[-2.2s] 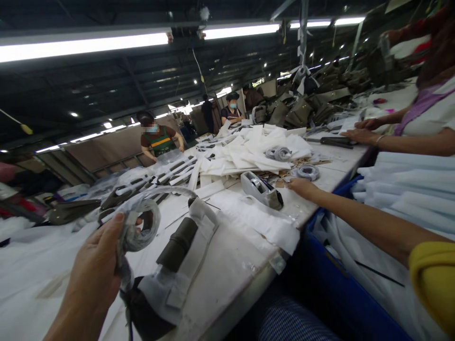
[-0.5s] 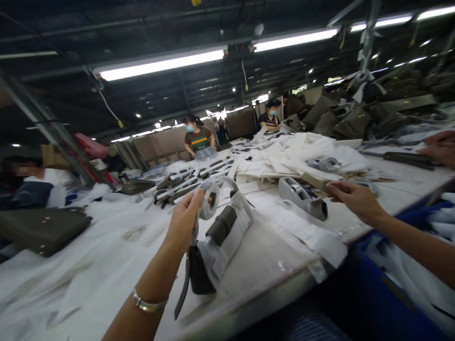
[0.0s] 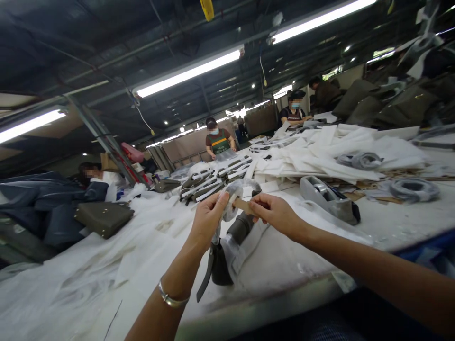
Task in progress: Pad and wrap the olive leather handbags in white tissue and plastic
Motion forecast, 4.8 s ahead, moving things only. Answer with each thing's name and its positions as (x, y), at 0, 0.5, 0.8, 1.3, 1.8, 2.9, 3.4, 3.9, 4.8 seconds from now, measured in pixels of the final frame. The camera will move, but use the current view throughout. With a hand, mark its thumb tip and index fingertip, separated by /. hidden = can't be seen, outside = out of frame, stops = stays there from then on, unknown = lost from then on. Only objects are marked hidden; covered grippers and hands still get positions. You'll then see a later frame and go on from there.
small olive handbag with coiled, wrapped strap: (233, 237) (236, 241) (237, 244) (235, 242) (243, 241) (248, 240) (256, 226) (252, 235) (248, 231)
tan and cream paper strip: (243, 206) (248, 210) (234, 200) (245, 207) (245, 207) (244, 206) (243, 202) (246, 205) (242, 205)
left hand: (229, 194)/(233, 205) (236, 201)/(239, 206) (237, 203)/(235, 194) (234, 200)/(230, 197) (242, 206)/(238, 197) (238, 207)/(246, 206) (241, 215)/(238, 194) (250, 211)/(245, 199) (246, 208)/(235, 198)
right hand: (247, 205)/(248, 210) (245, 195)/(241, 200) (240, 198)/(240, 199) (254, 194)/(247, 197) (248, 207)/(244, 203) (246, 209)/(249, 208) (244, 208)/(249, 207) (253, 208)/(248, 206) (336, 187)/(337, 191)

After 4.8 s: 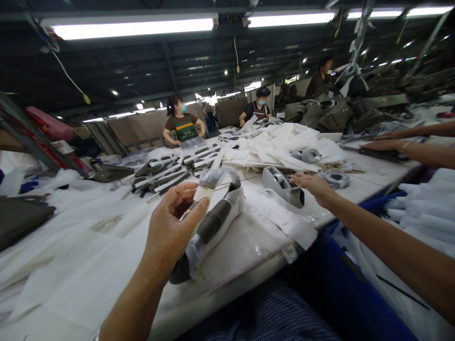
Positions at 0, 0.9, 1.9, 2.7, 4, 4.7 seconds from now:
small olive handbag with coiled, wrapped strap: (210, 225) (213, 223) (214, 224) (210, 227) (196, 227) (196, 227)
tan and cream paper strip: (204, 195) (210, 193) (214, 199) (210, 197) (206, 209) hidden
piece of clear tape: hidden (244, 202) (216, 200) (212, 197) hidden hidden
brown and white hang tag with string: hidden hidden hidden hidden (299, 179) (260, 194)
left hand: (209, 199)/(197, 187) (210, 199)/(199, 185) (213, 211)/(207, 189) (214, 207)/(204, 190) (197, 199)/(193, 191) (264, 183)/(265, 186)
right hand: (291, 176)/(291, 180) (247, 201)/(246, 207) (218, 204)/(216, 200) (216, 206)/(208, 202) (304, 172)/(303, 176) (262, 176)/(264, 187)

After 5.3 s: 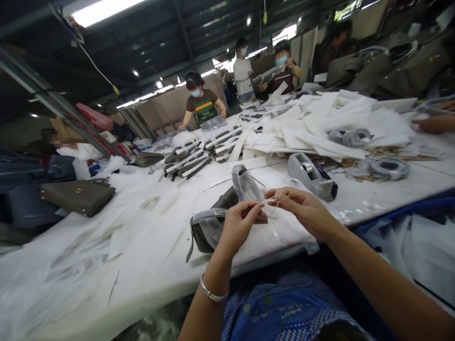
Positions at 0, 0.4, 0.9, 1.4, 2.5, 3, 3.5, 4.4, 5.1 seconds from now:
small olive handbag with coiled, wrapped strap: (219, 214) (219, 214) (219, 214) (219, 214) (219, 214) (219, 214) (219, 214) (212, 222) (207, 226)
brown and white hang tag with string: (262, 217) (278, 245) (286, 237) (285, 236) (267, 230) (262, 269) (235, 249) (217, 244) (195, 233)
left hand: (263, 206)/(264, 208) (276, 227)/(274, 217) (283, 235)/(270, 208) (288, 237)/(285, 223) (265, 223)/(273, 222) (226, 238)/(231, 228) (195, 207)/(200, 205) (191, 205)/(195, 200) (180, 222)/(182, 204)
right hand: (279, 197)/(274, 202) (286, 194)/(283, 200) (288, 199)/(287, 210) (290, 203)/(291, 214) (275, 237)/(270, 193) (250, 251)/(251, 255) (214, 220)/(217, 232) (206, 225)/(207, 226) (201, 233)/(195, 229)

